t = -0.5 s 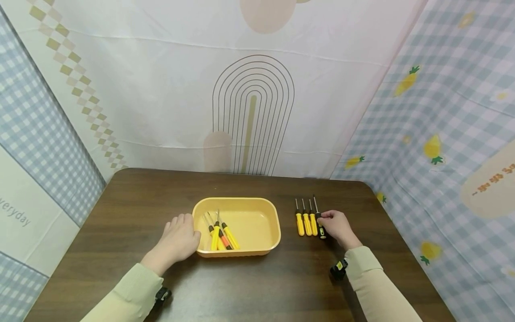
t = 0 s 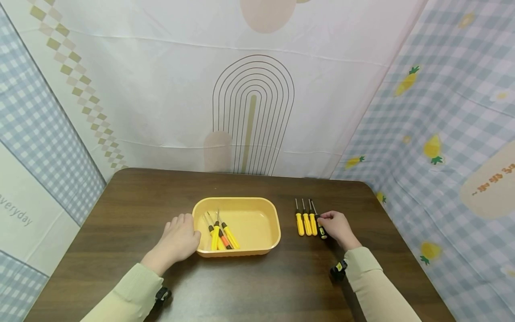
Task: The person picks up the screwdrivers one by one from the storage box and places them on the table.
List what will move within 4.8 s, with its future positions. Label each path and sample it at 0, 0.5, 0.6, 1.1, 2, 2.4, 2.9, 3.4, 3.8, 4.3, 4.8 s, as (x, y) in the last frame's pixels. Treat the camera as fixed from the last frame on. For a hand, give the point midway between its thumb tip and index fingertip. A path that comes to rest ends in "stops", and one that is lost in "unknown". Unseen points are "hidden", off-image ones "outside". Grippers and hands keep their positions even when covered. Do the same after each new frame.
right hand: (321, 218) (322, 217) (322, 217) (316, 209) (279, 204) (259, 209) (242, 221) (236, 231) (235, 233) (239, 233) (240, 233)

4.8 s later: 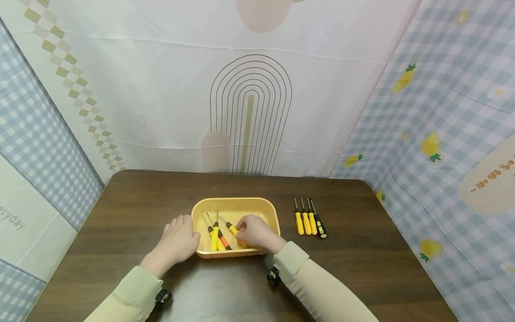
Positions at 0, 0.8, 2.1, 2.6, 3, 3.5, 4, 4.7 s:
yellow-handled screwdriver: (233, 230) (250, 209) (312, 204) (322, 210) (326, 217) (328, 221) (324, 218) (323, 219)
right hand: (240, 233) (255, 215) (316, 206) (325, 212) (329, 219) (331, 224) (328, 221) (328, 220)

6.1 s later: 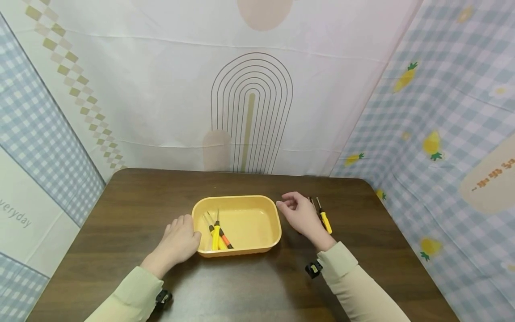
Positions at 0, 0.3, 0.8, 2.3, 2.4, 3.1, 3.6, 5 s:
yellow-handled screwdriver: (216, 232) (216, 232) (216, 232) (217, 229) (217, 229) (224, 227) (238, 216) (305, 198)
right hand: (281, 201) (272, 202) (258, 205) (220, 231) (220, 232) (225, 229) (238, 217) (305, 196)

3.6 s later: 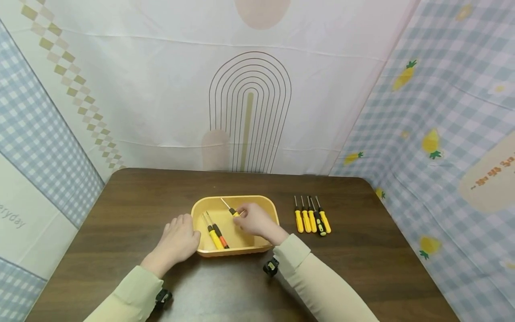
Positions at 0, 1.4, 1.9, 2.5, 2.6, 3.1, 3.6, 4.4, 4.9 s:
yellow-handled screwdriver: (237, 216) (304, 197) (322, 205) (330, 214) (331, 215) (331, 217) (333, 217) (327, 215) (329, 215)
right hand: (236, 216) (304, 195) (324, 201) (331, 211) (332, 213) (334, 218) (335, 218) (330, 216) (333, 214)

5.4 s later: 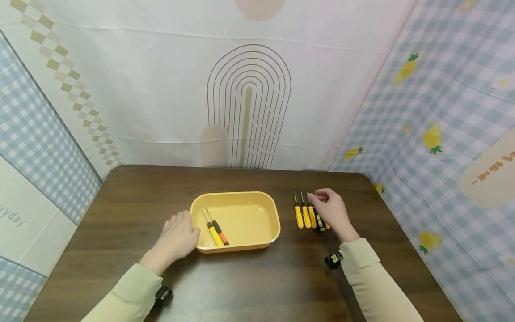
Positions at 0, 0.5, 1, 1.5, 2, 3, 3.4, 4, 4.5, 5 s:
black and orange screwdriver: (218, 229) (218, 229) (218, 229) (218, 229) (218, 229) (218, 228) (219, 228) (228, 226) (241, 216) (267, 199)
right hand: (314, 194) (286, 192) (266, 195) (248, 203) (235, 211) (223, 228) (227, 227) (236, 229) (246, 222) (271, 205)

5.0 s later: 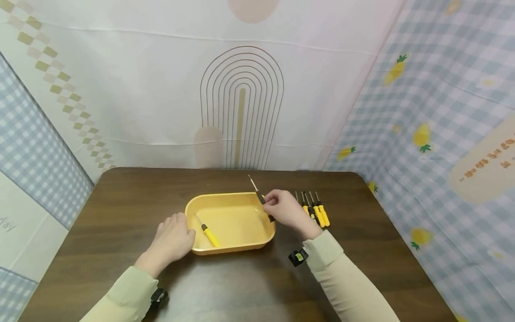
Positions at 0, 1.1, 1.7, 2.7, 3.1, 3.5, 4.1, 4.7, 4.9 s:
black and orange screwdriver: (262, 199) (320, 204) (331, 208) (327, 209) stops
right hand: (266, 205) (322, 208) (333, 211) (329, 213) (329, 213) (329, 213) (329, 213) (313, 191) (300, 188)

